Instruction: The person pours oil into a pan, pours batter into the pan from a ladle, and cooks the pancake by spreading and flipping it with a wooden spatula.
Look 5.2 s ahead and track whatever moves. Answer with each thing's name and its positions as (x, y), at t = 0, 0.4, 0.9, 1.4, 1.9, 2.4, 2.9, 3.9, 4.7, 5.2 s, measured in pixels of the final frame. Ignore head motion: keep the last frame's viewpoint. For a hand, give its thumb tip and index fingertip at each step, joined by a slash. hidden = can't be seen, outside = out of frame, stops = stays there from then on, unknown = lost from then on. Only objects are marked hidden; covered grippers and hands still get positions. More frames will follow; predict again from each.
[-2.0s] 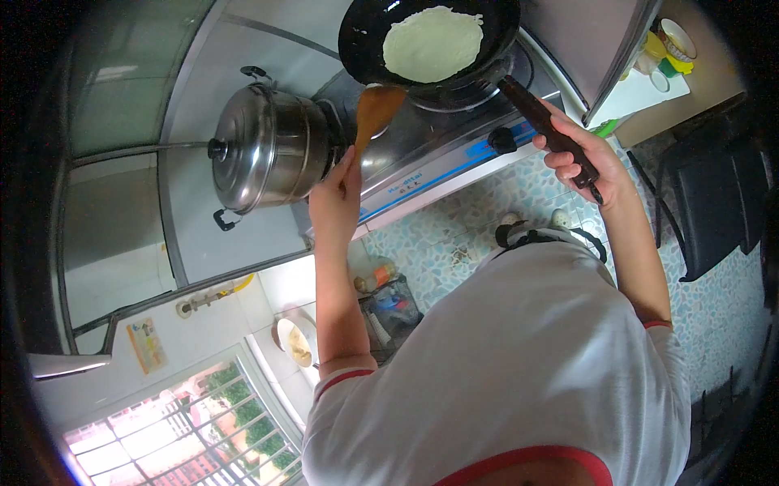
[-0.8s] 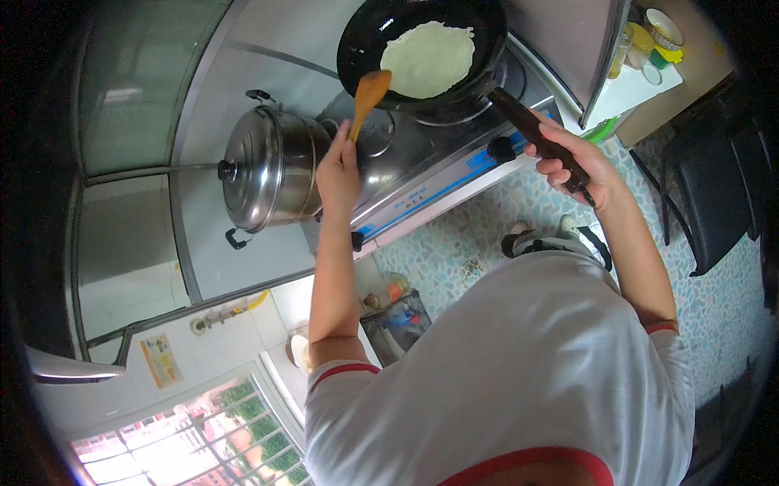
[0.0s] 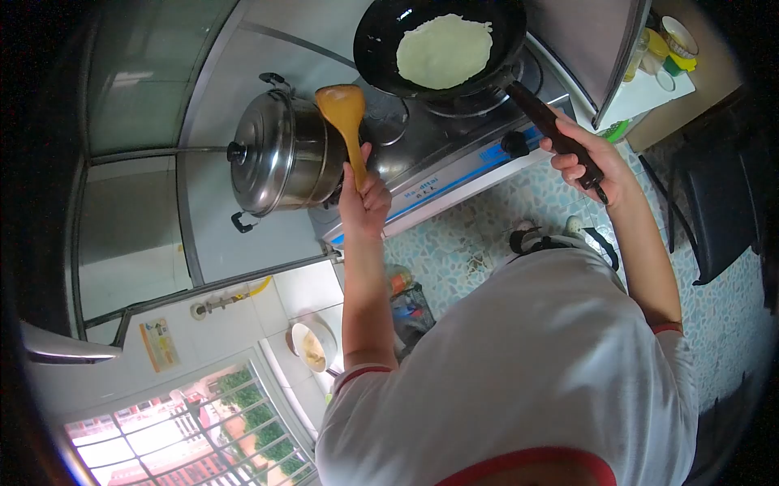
wooden spatula: (348, 124) (394, 105) (377, 136) (375, 101) (366, 125) (355, 74) (398, 71) (412, 73) (446, 56) (431, 24)
black wok with long handle: (441, 41) (442, 40) (441, 41) (440, 43) (440, 41) (444, 41) (446, 41) (442, 29) stops
pale round pancake: (444, 52) (444, 52) (444, 52) (444, 52) (444, 52) (444, 52) (444, 52) (446, 50) (470, 52) (452, 43)
left hand: (344, 165)/(366, 148) (393, 146)/(384, 130) (381, 182)/(378, 166) (385, 139)/(375, 124) (370, 165)/(381, 149) (338, 102)/(341, 109) (382, 100)/(391, 108) (387, 82)/(391, 75) (417, 60)/(425, 52) (416, 33)/(413, 31)
right hand: (561, 121)/(543, 106) (562, 122)/(542, 105) (562, 125)/(543, 109) (561, 123)/(542, 107) (561, 122)/(542, 109) (561, 123)/(545, 109) (561, 123)/(544, 110) (575, 123)/(549, 131) (586, 138)/(556, 145) (578, 134)/(551, 144)

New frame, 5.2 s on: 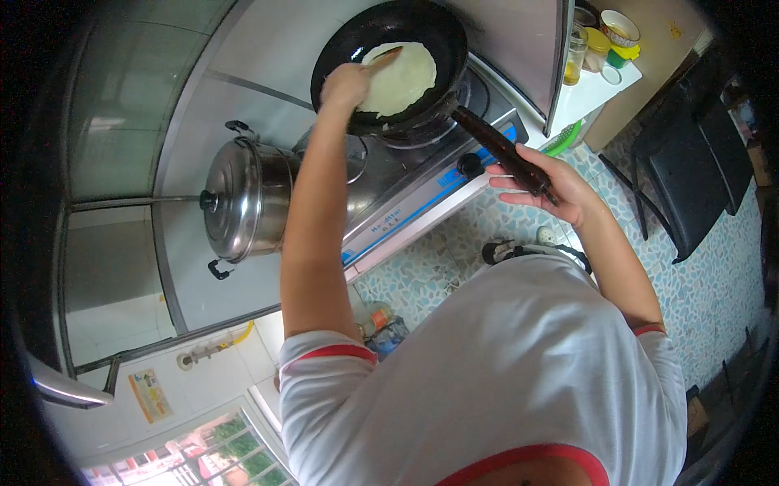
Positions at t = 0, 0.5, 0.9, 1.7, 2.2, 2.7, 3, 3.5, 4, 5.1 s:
wooden spatula: (380, 61) (369, 118) (381, 63) (326, 105) (380, 125) (374, 114) (350, 104) (350, 89) (413, 84) (367, 87)
pale round pancake: (399, 78) (409, 90) (391, 70) (404, 88) (405, 90) (407, 82) (409, 89) (391, 74) (408, 77) (392, 72)
left hand: (366, 71)/(363, 70) (338, 124)/(342, 119) (364, 75)/(366, 73) (307, 124)/(303, 122) (356, 133)/(356, 131) (350, 116)/(349, 121) (315, 108)/(319, 111) (331, 99)/(332, 95) (386, 92)/(388, 90) (336, 106)/(338, 103)

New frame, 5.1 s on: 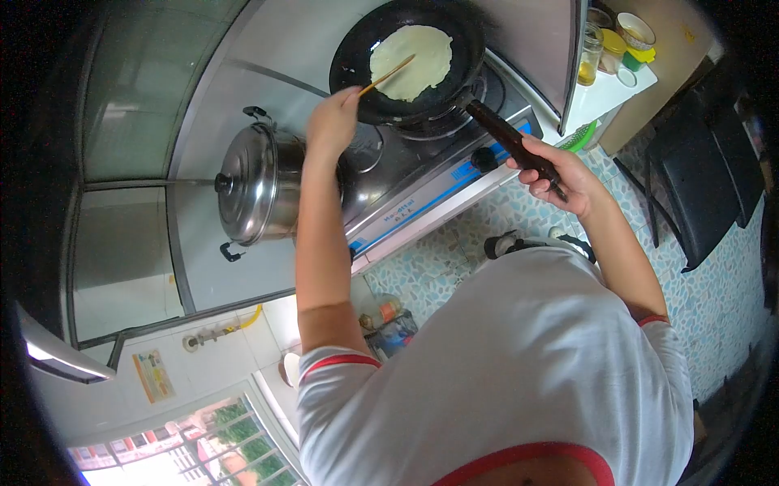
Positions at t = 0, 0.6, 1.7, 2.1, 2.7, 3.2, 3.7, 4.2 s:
wooden spatula: (385, 77) (409, 100) (400, 118) (404, 109) (393, 95) (387, 92) (352, 103) (385, 77)
pale round pancake: (410, 62) (426, 78) (424, 77) (419, 76) (427, 63) (435, 71) (429, 72) (421, 71)
left hand: (354, 94)/(356, 91) (379, 107)/(380, 107) (376, 128)/(374, 129) (387, 117)/(382, 120) (366, 97)/(365, 106) (355, 95)/(353, 106) (341, 118)/(335, 113) (366, 91)/(363, 91)

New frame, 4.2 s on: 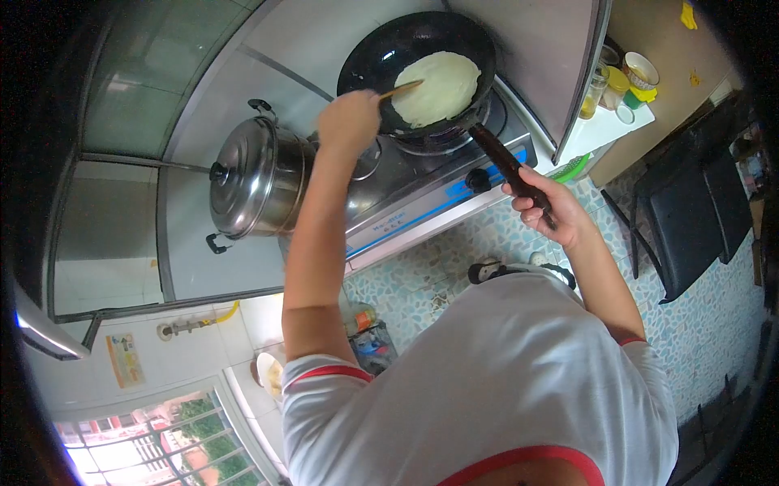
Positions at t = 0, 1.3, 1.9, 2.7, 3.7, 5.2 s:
wooden spatula: (398, 90) (419, 114) (368, 115) (396, 70) (424, 96) (401, 104)
pale round pancake: (436, 89) (432, 92) (433, 85) (425, 50) (431, 83) (422, 103)
left hand: (378, 100)/(374, 100) (387, 116)/(392, 113) (348, 120)/(350, 118) (395, 77)/(384, 80) (400, 108)/(402, 103) (377, 107)/(380, 106)

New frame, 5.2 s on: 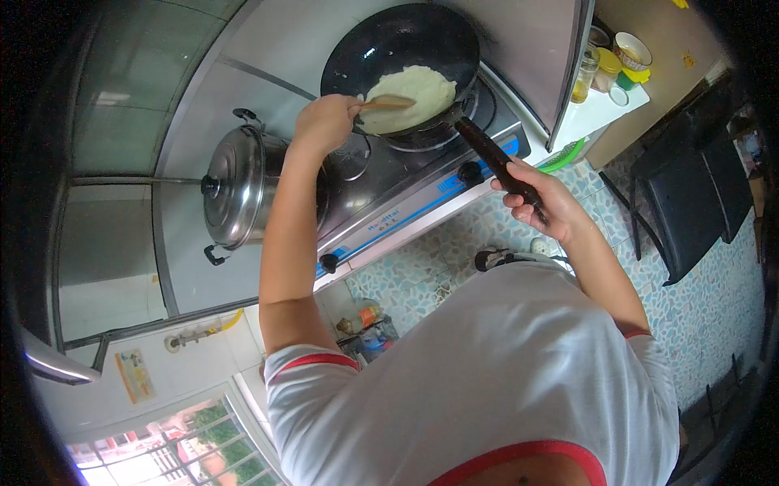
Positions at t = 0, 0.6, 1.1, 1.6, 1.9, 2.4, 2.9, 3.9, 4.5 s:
wooden spatula: (383, 103) (386, 98) (394, 118) (362, 92) (373, 108) (387, 74) (309, 132) hidden (299, 244)
pale round pancake: (408, 98) (416, 86) (420, 88) (418, 89) (417, 92) (419, 65) (406, 76) stops
left hand: (359, 108)/(362, 107) (360, 104)/(363, 102) (367, 127)/(370, 124) (339, 104)/(336, 98) (349, 114)/(351, 110) (370, 80)/(368, 80) (311, 195)/(332, 181) unknown
right hand: (514, 165)/(499, 158) (514, 163)/(499, 160) (513, 165)/(502, 163) (531, 164)/(505, 175) (533, 166)/(504, 174) (539, 165)/(509, 175) (494, 182)/(495, 184) (467, 183)/(488, 180) (468, 183)/(492, 178)

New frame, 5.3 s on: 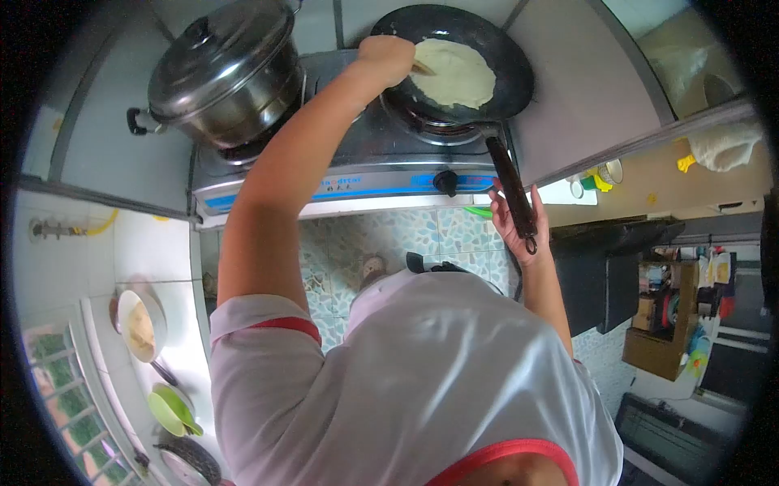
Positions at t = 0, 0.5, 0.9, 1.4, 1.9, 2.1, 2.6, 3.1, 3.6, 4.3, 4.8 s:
wooden spatula: (420, 68) (463, 63) (461, 85) (435, 63) (451, 56) (442, 78) (439, 66) (457, 58) (482, 82) (432, 79) (440, 64)
pale round pancake: (453, 74) (463, 76) (451, 86) (447, 81) (456, 69) (449, 84) (455, 66) (453, 71) (451, 90) (447, 85) (473, 72)
left hand: (403, 60)/(400, 60) (446, 59)/(439, 58) (442, 72)/(435, 72) (419, 57)/(409, 58) (431, 49)/(425, 49) (424, 65)/(417, 67) (426, 60)/(415, 61) (446, 50)/(439, 48) (466, 74)/(459, 71) (415, 70)/(410, 70) (428, 57)/(422, 56)

